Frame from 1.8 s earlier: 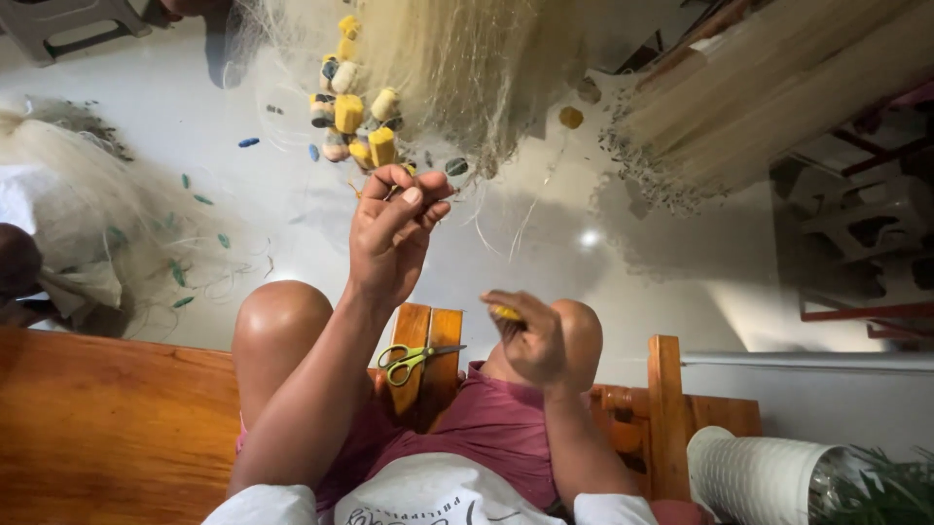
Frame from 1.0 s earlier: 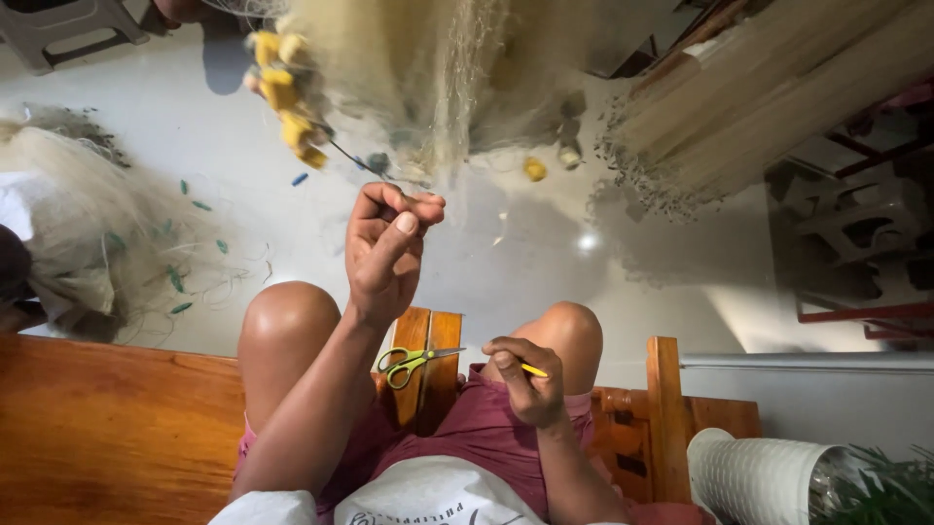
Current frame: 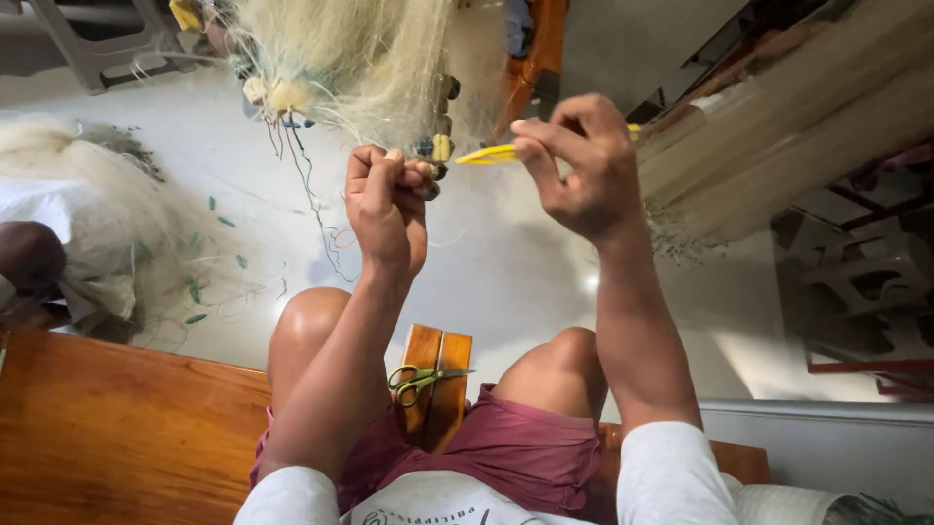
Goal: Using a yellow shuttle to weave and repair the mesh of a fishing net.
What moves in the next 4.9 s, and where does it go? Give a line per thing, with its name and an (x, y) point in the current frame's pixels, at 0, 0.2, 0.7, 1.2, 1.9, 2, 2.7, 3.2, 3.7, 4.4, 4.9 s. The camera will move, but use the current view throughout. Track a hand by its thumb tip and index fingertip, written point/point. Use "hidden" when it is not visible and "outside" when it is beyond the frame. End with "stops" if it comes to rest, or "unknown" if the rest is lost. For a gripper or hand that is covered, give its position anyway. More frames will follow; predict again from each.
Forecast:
yellow netting shuttle: (533, 147) (486, 147) (455, 183) (679, 163) (740, 173) (699, 200) (564, 348) (539, 322) (457, 116) (751, 232) (520, 229)
pale fishing net with yellow floats: (358, 66) (362, 66) (406, 71) (442, 81) (434, 83) (435, 86) (474, 103) (502, 101) (506, 59) (422, 66) (405, 90)
left hand: (396, 155)/(384, 174) (406, 155)/(394, 177) (448, 182)/(443, 186) (486, 175)/(478, 180) (449, 157)/(434, 162) (451, 158)/(433, 164) (531, 195)/(528, 192) (392, 187)/(400, 183) (353, 133)/(374, 136) (423, 176)/(415, 179) (495, 244)/(434, 222)
right hand: (520, 140)/(519, 124) (482, 136)/(490, 132) (455, 195)/(458, 163) (678, 176)/(654, 167) (735, 184)/(746, 155) (685, 215)/(701, 193) (539, 343)/(553, 378) (566, 323)/(513, 323) (479, 125)/(471, 131) (728, 241)/(730, 217) (532, 238)/(520, 228)

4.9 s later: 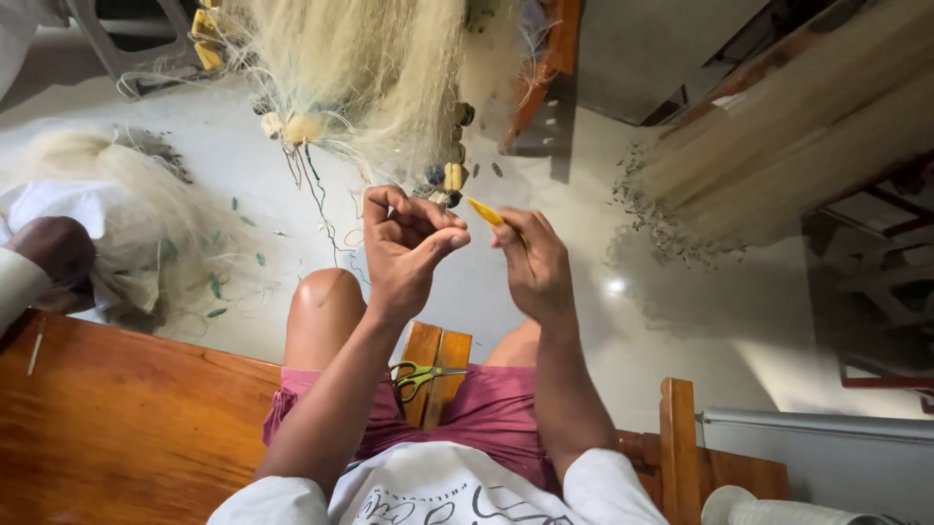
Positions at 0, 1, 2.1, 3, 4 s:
yellow netting shuttle: (490, 217) (574, 197) (503, 308) (529, 344) (438, 140)
pale fishing net with yellow floats: (372, 80) (425, 70) (426, 115) (403, 116) (401, 68)
left hand: (464, 230)/(406, 209) (422, 146)/(403, 158) (401, 208)/(404, 199) (384, 226)/(370, 218) (366, 139)/(358, 158)
right hand: (502, 225)/(492, 216) (570, 190)/(555, 191) (482, 302)/(472, 293) (486, 334)/(479, 335) (439, 135)/(443, 123)

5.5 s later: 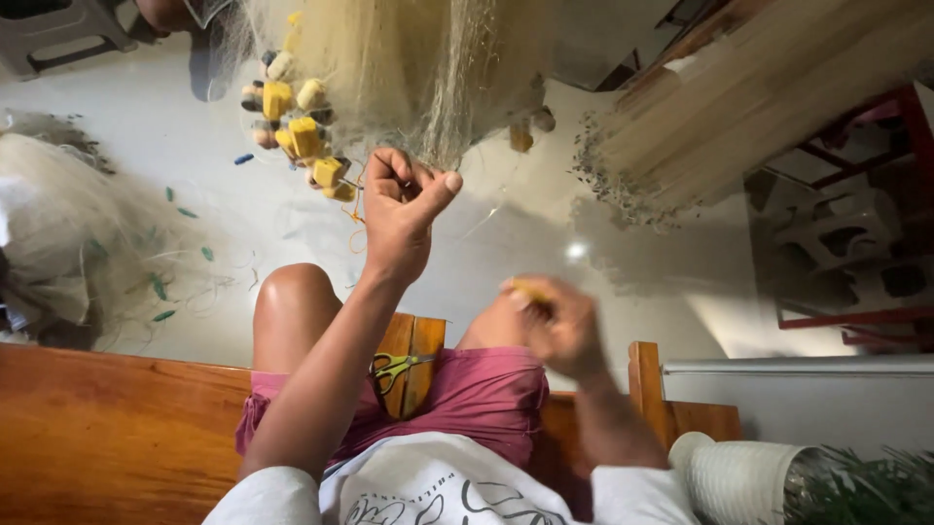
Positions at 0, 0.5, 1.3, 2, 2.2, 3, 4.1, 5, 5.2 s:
yellow netting shuttle: (528, 290) (556, 311) (478, 106) (639, 227) (518, 244) (619, 230) (488, 302) (536, 338) (542, 375)
pale fishing net with yellow floats: (401, 80) (442, 72) (424, 45) (393, 56) (387, 63) (379, 73) (367, 94) (337, 110) (345, 104)
left hand: (455, 175)/(407, 170) (488, 173)/(492, 167) (389, 152)/(405, 155) (456, 173)/(407, 165) (467, 176)/(401, 170) (433, 179)/(408, 191) (396, 197)/(384, 188) (427, 249)/(383, 240) (511, 259)/(462, 240)
right hand: (510, 304)/(505, 290) (522, 309)/(508, 302) (499, 123)/(490, 118) (603, 229)/(603, 211) (525, 262)/(512, 253) (632, 244)/(600, 228) (463, 293)/(449, 287) (490, 330)/(474, 328) (521, 409)/(497, 342)

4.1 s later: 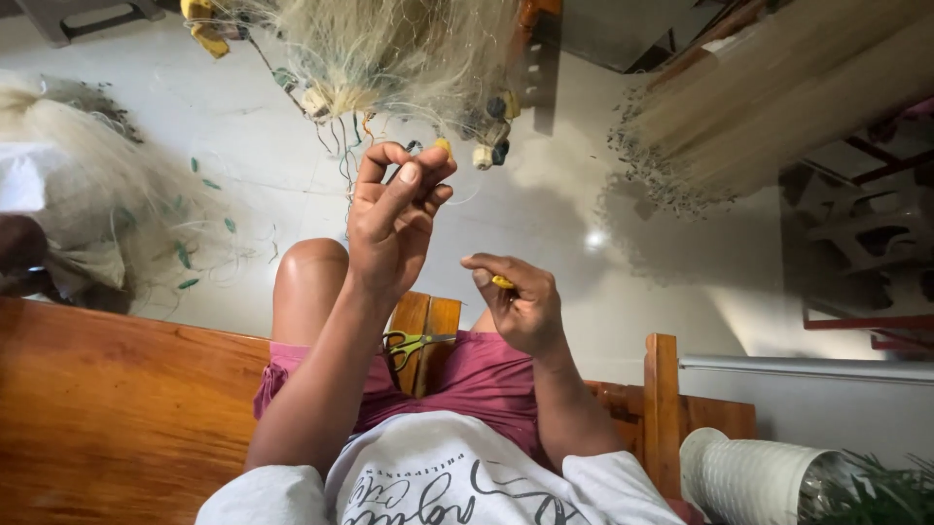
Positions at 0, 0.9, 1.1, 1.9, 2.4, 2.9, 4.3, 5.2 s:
yellow netting shuttle: (502, 281) (549, 320) (554, 357) (525, 104) (754, 25) (924, 213) (521, 65) (544, 213)
pale fishing net with yellow floats: (387, 58) (355, 74) (363, 68) (420, 25) (435, 39) (440, 62) (391, 30) (401, 41)
left hand: (412, 169)/(401, 159) (442, 223)/(397, 212) (528, 238)/(478, 215) (485, 101)/(471, 114) (491, 82)/(477, 102) (490, 112)/(467, 127) (446, 122)/(449, 123) (482, 139)/(456, 135)
right hand: (476, 272)/(462, 264) (503, 309)/(487, 307) (530, 390)/(509, 322) (536, 108)/(554, 60) (783, 37)/outside outside (533, 102)/(531, 86) (551, 202)/(544, 187)

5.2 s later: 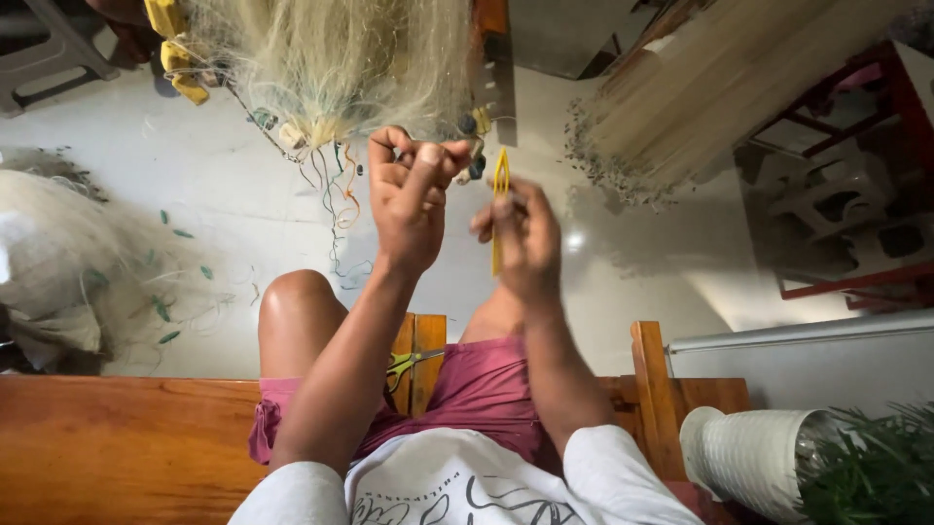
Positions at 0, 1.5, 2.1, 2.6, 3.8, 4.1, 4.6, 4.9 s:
yellow netting shuttle: (499, 209) (673, 200) (534, 230) (545, 273) (707, 59) (732, 179) (524, 225) (523, 233)
pale fishing net with yellow floats: (343, 66) (358, 82) (381, 95) (378, 96) (322, 43) (340, 47) (364, 74) (370, 85)
left hand: (431, 146)/(407, 146) (415, 163)/(395, 162) (404, 179)/(388, 177) (439, 210)/(388, 196) (401, 96)/(380, 111) (417, 104)/(383, 117) (447, 122)/(439, 112) (410, 133)/(414, 128)
right hand: (503, 197)/(496, 184) (722, 216)/(723, 185) (516, 219)/(511, 238) (506, 283)/(513, 280) (724, 76)/(705, 38) (744, 197)/(729, 148) (528, 231)/(515, 192) (521, 248)/(524, 189)

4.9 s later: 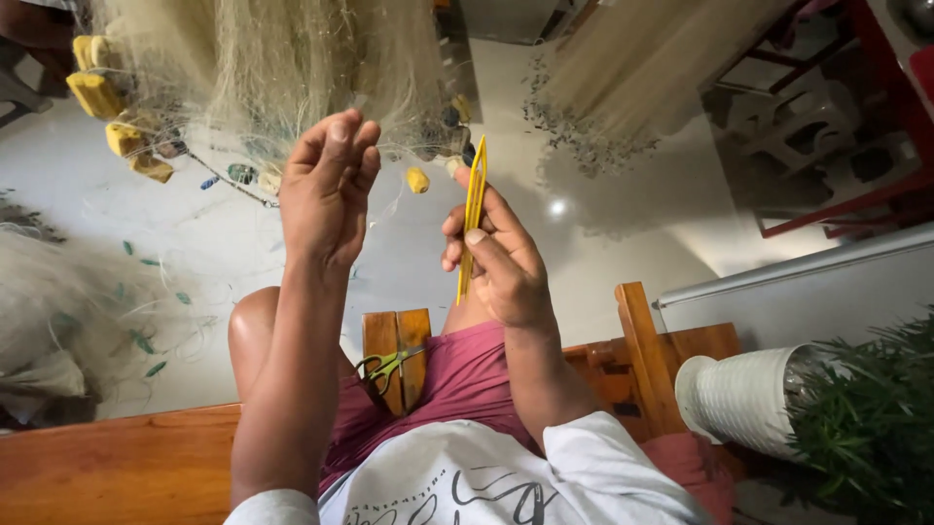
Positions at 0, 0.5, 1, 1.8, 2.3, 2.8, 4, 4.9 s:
yellow netting shuttle: (471, 219) (456, 205) (347, 74) (516, 192) (448, 165) (417, 144) (482, 184) (476, 305)
pale fishing net with yellow floats: (285, 85) (268, 66) (257, 23) (286, 49) (301, 61) (260, 59) (221, 76) (264, 109)
left hand: (338, 130)/(343, 123) (264, 166)/(281, 165) (260, 133)/(281, 134) (391, 140)/(359, 140) (358, 156)/(338, 154) (329, 152)/(310, 157) (291, 135)/(277, 140) (320, 194)/(307, 193)
right hand: (471, 235)/(466, 173) (463, 214)/(446, 167) (367, 95)/(354, 72) (497, 195)/(493, 197) (461, 176)/(451, 167) (427, 144)/(420, 148) (475, 199)/(472, 190) (446, 308)/(439, 311)

